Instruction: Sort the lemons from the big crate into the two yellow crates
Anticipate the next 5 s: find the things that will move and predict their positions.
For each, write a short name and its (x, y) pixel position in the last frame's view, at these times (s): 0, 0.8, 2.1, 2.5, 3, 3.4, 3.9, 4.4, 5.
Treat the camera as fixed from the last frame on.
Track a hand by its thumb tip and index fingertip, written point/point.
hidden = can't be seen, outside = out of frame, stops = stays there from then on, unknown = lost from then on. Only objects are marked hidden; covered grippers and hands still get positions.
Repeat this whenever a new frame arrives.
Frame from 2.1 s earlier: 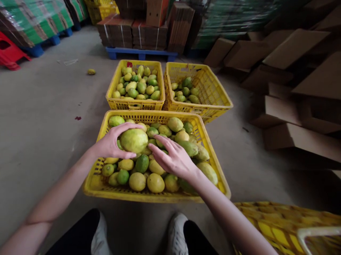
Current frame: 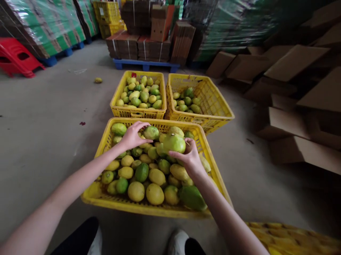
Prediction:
large yellow-green lemon: (174, 144) (165, 143) (166, 143) (164, 142) (163, 148) (163, 149) (166, 147) (164, 151) (170, 151)
small green lemon: (151, 132) (149, 143) (148, 138) (147, 142) (142, 140) (139, 139) (138, 142) (139, 141) (132, 138)
left hand: (152, 141)/(151, 128) (152, 150)/(150, 135) (145, 142)/(150, 132) (143, 138)/(150, 135) (143, 133)/(146, 138) (136, 132)/(143, 134) (137, 133)/(146, 133) (133, 132)/(139, 130) (130, 133)/(138, 132)
right hand: (167, 149)/(182, 140) (157, 148)/(169, 136) (166, 138)/(167, 138) (160, 145)/(168, 136) (165, 142)/(162, 141) (168, 141)/(164, 140) (170, 139)/(167, 140) (166, 138)/(163, 140) (173, 137)/(171, 139)

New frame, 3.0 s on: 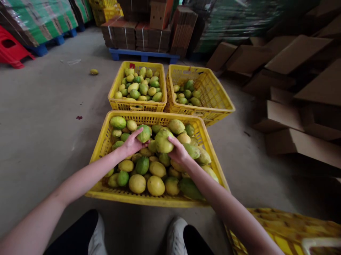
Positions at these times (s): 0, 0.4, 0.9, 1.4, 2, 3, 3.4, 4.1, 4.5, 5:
large yellow-green lemon: (164, 141) (165, 142) (167, 140) (165, 144) (171, 143) (167, 144) (170, 144) (167, 136) (166, 137) (163, 137)
small green lemon: (143, 133) (140, 132) (139, 135) (139, 134) (133, 132) (139, 136) (141, 137) (145, 133) (144, 133) (147, 129)
left hand: (144, 126)/(147, 131) (136, 125)/(143, 127) (137, 126)/(146, 126) (133, 125)/(140, 124) (130, 126)/(138, 125) (136, 127)/(142, 126) (140, 128)/(146, 129) (139, 130)/(148, 131) (141, 129)/(151, 135) (149, 135)/(146, 122)
right hand: (167, 135)/(163, 134) (170, 133)/(165, 133) (172, 132)/(168, 132) (167, 130)/(164, 133) (174, 130)/(172, 132) (170, 131)/(167, 131) (172, 134)/(169, 133) (172, 131)/(162, 130) (170, 131)/(159, 131) (162, 139)/(167, 129)

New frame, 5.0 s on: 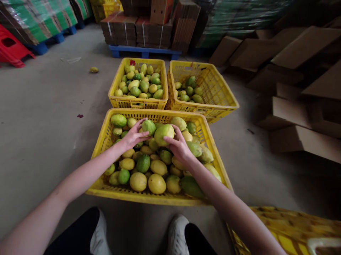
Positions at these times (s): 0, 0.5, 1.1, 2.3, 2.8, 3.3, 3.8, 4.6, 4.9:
large yellow-green lemon: (164, 135) (167, 134) (162, 136) (171, 138) (174, 138) (173, 138) (167, 144) hidden hidden
small green lemon: (148, 127) (150, 132) (145, 132) (138, 133) (140, 132) (147, 89) hidden hidden hidden
left hand: (149, 133)/(147, 120) (151, 143)/(153, 126) (147, 131)/(145, 121) (138, 125)/(146, 125) (141, 126)/(147, 127) (150, 83)/(150, 88) (138, 133)/(139, 133) (135, 139)/(140, 133) (135, 135)/(138, 126)
right hand: (163, 137)/(168, 127) (160, 141)/(168, 129) (164, 139)/(166, 129) (181, 122)/(167, 130) (181, 124)/(169, 128) (178, 124)/(168, 128) (168, 131)/(161, 135) unknown

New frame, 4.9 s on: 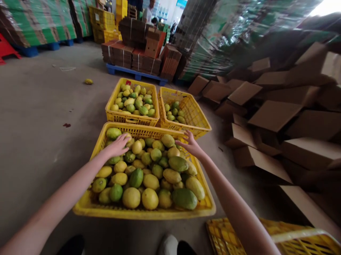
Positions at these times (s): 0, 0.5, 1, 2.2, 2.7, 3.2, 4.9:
oval yellow lemon: (168, 140) (167, 138) (131, 154) (116, 143) (139, 144) (138, 149) (134, 147)
green lemon with a pale side: hidden hidden hidden (153, 157) (155, 146) (150, 149) (149, 151)
left hand: (127, 148)/(130, 139) (130, 139)/(132, 138) (133, 140)/(139, 146) (116, 132)/(117, 134) (139, 132)/(143, 136) (137, 138)/(143, 141) (136, 136)/(138, 138)
right hand: (172, 141)/(181, 129) (164, 144)/(167, 133) (148, 152)/(145, 142) (158, 163)/(149, 157) (156, 141)/(153, 142) (146, 156)/(148, 143) (147, 152)/(147, 144)

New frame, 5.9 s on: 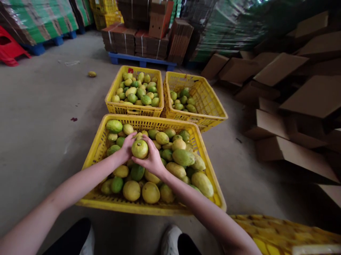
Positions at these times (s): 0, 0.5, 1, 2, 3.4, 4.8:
oval yellow lemon: (140, 149) (149, 144) (150, 145) (149, 147) (157, 141) (157, 137)
green lemon with a pale side: (140, 141) (135, 140) (135, 142) (135, 143) (139, 134) (143, 130)
left hand: (138, 133)/(140, 136) (134, 127)/(141, 138) (135, 134)/(141, 136) (134, 137)/(142, 137) (134, 126)/(145, 135) (147, 139)/(143, 126)
right hand: (130, 159)/(138, 139) (142, 153)/(147, 137) (143, 154)/(148, 138) (146, 155)/(147, 139) (161, 132)/(152, 139) (150, 143)/(159, 130)

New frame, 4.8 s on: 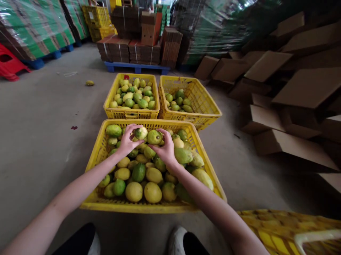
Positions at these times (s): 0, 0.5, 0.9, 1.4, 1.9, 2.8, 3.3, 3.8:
left hand: (145, 141)/(140, 128) (144, 141)/(138, 128) (140, 139)/(141, 131) (140, 138)/(140, 130) (137, 131)/(136, 125) (141, 132)/(140, 132) (145, 136)/(142, 132) (142, 136)/(139, 128)
right hand: (148, 144)/(156, 131) (151, 142)/(161, 131) (154, 142)/(159, 131) (154, 141)/(157, 133) (154, 138)/(161, 132) (159, 131)/(159, 133) (156, 132)/(153, 135) (160, 131)/(157, 132)

